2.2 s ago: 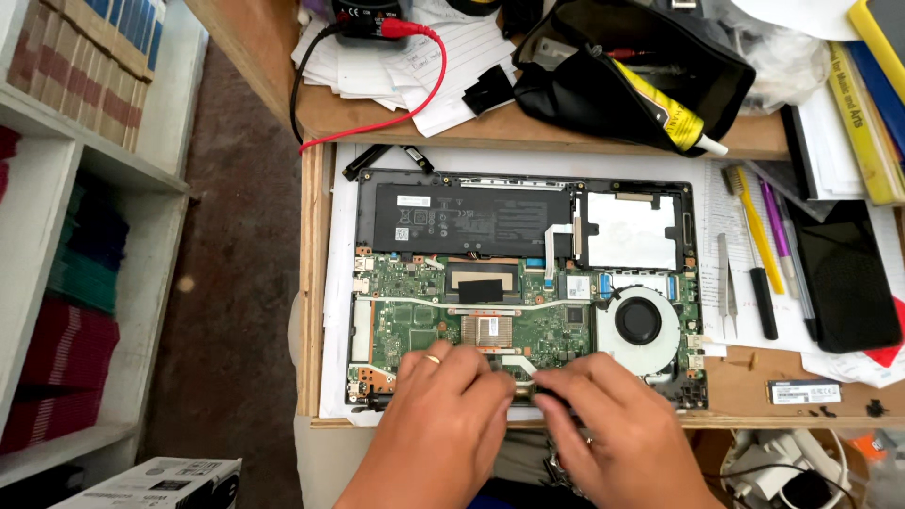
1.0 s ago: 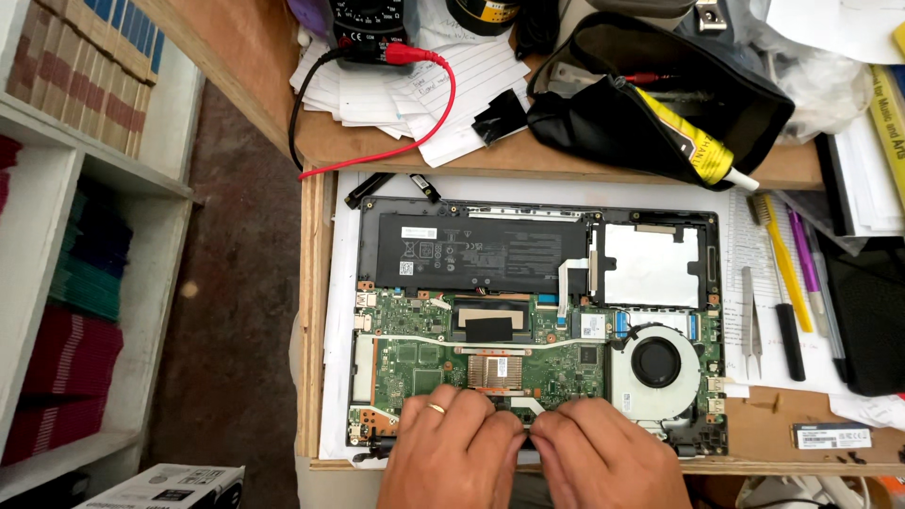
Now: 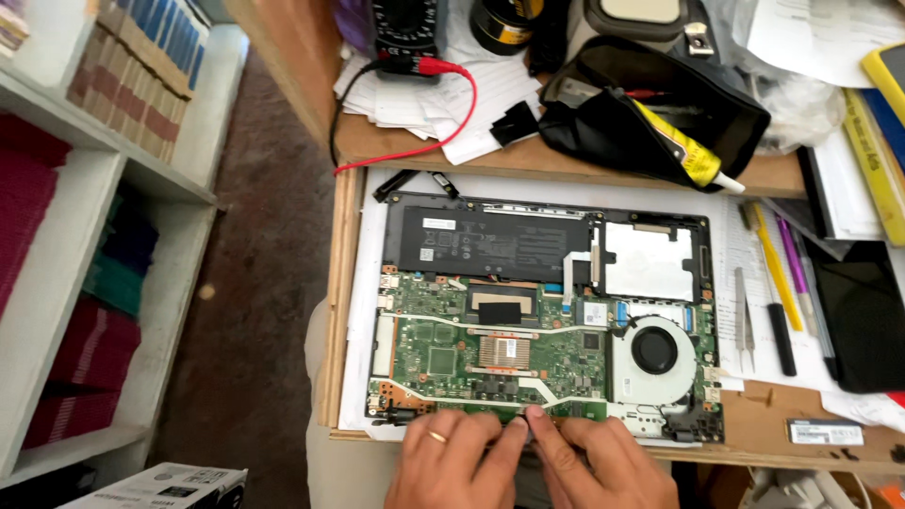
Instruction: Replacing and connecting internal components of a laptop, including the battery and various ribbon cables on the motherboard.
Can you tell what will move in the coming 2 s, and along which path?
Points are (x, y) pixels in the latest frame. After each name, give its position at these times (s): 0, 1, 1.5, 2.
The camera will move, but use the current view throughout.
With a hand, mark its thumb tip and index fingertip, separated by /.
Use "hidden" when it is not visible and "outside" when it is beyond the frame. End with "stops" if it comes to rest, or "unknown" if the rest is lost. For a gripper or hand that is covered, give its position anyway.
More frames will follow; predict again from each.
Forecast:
left hand: (511, 438)/(522, 423) (360, 421)/(370, 387) (334, 428)/(350, 386) (370, 437)/(360, 392)
right hand: (540, 433)/(530, 401) (549, 437)/(530, 393) (544, 433)/(540, 395) (507, 440)/(527, 461)

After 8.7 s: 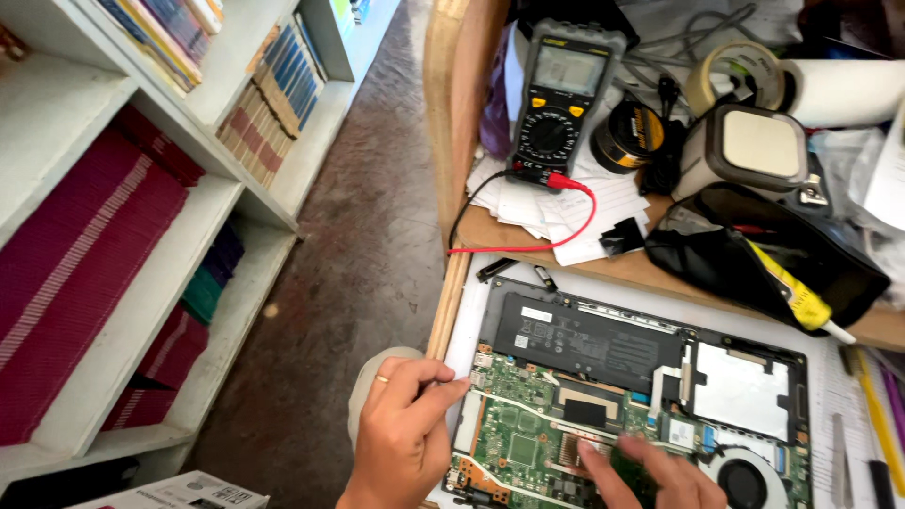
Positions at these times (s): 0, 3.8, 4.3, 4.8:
right hand: (564, 494)/(584, 457) outside unknown

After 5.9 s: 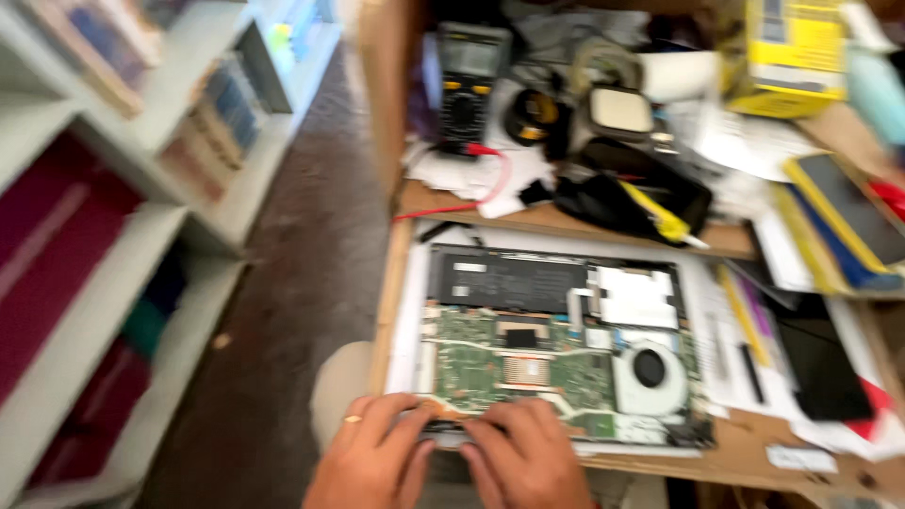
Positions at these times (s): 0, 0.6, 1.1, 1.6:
right hand: (465, 445)/(470, 419) (461, 437)/(464, 420) (453, 431)/(465, 383) (452, 452)/(461, 403)

